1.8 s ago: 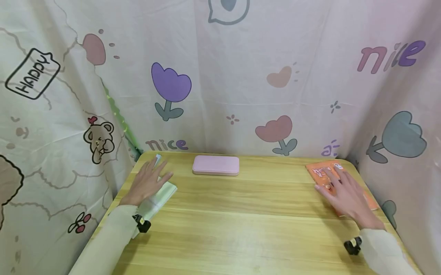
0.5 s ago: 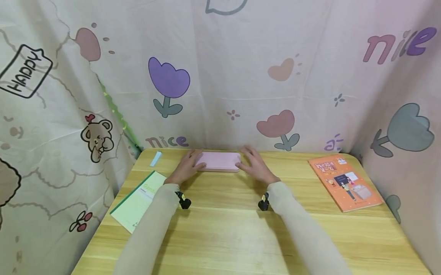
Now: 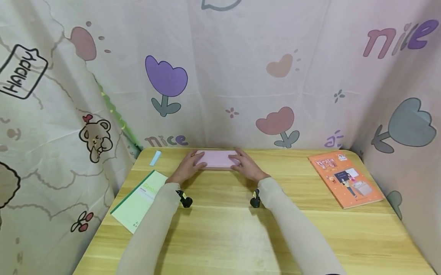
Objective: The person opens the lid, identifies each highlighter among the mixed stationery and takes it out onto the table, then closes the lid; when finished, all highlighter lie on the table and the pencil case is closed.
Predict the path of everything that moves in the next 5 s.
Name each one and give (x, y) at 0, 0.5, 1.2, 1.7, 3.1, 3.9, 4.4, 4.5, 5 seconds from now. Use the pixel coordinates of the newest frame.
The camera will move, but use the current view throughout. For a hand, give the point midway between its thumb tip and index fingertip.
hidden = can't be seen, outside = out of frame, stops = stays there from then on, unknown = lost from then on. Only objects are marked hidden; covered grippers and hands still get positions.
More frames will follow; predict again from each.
pink pencil case: (218, 159) (219, 165) (222, 180) (222, 183) (221, 184) (222, 182) (222, 179) stops
right hand: (225, 162) (228, 169) (232, 184) (232, 186) (229, 180) (233, 163) (232, 167) (228, 173) (228, 180)

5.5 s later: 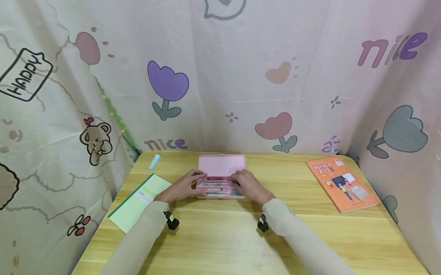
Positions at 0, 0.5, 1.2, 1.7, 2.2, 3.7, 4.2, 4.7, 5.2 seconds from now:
peach and grey highlighter: hidden hidden hidden hidden (247, 170) (272, 179) stops
right hand: (225, 184) (219, 186) (219, 184) (219, 183) (253, 173) (279, 181) (279, 182) (277, 179) (246, 177)

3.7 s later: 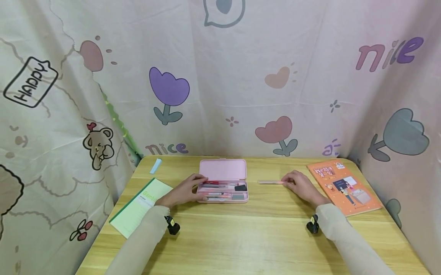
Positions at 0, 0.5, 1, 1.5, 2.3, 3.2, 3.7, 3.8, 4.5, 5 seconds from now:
orange and grey highlighter: hidden hidden hidden hidden hidden (235, 182) (269, 185) (272, 187) stops
right hand: (280, 184) (279, 185) (278, 182) (247, 181) (224, 192) (239, 185) (274, 187) (276, 189) (277, 191) (271, 187)

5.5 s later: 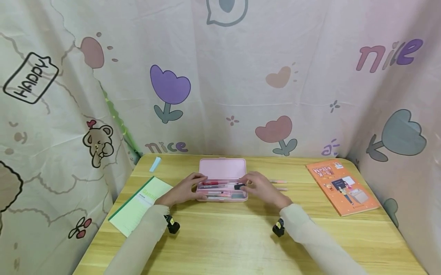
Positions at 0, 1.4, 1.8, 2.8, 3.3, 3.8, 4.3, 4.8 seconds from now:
pink and grey highlighter: hidden hidden hidden hidden (216, 193) (242, 185) (271, 195) (273, 197)
right hand: (236, 187) (219, 197) (221, 198) (222, 198) (220, 198) (248, 188) (282, 198) (283, 200)

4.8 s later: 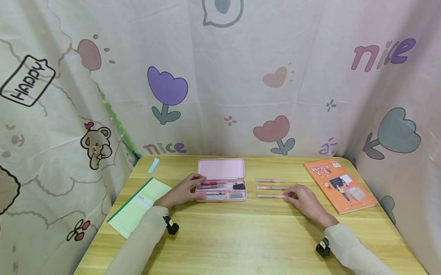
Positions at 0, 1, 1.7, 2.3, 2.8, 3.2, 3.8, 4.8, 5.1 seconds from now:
pale green and white highlighter: hidden hidden hidden hidden hidden (216, 198) (244, 188) (271, 206) (271, 206)
right hand: (281, 200) (280, 199) (245, 187) (218, 197) (217, 201) (218, 200) (249, 190) (278, 209) (278, 208)

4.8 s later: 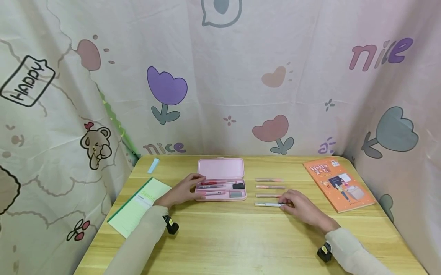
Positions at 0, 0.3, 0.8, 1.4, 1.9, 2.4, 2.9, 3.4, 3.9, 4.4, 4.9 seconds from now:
pink and white highlighter: (212, 193) (212, 193) (212, 193) (212, 193) (212, 193) (212, 193) (212, 193) (212, 195) (215, 193) (260, 195) (274, 214)
right hand: (277, 208) (277, 208) (274, 203) (272, 206) (270, 206) (243, 190) (217, 196) (217, 197) (220, 192) (267, 197) (285, 215)

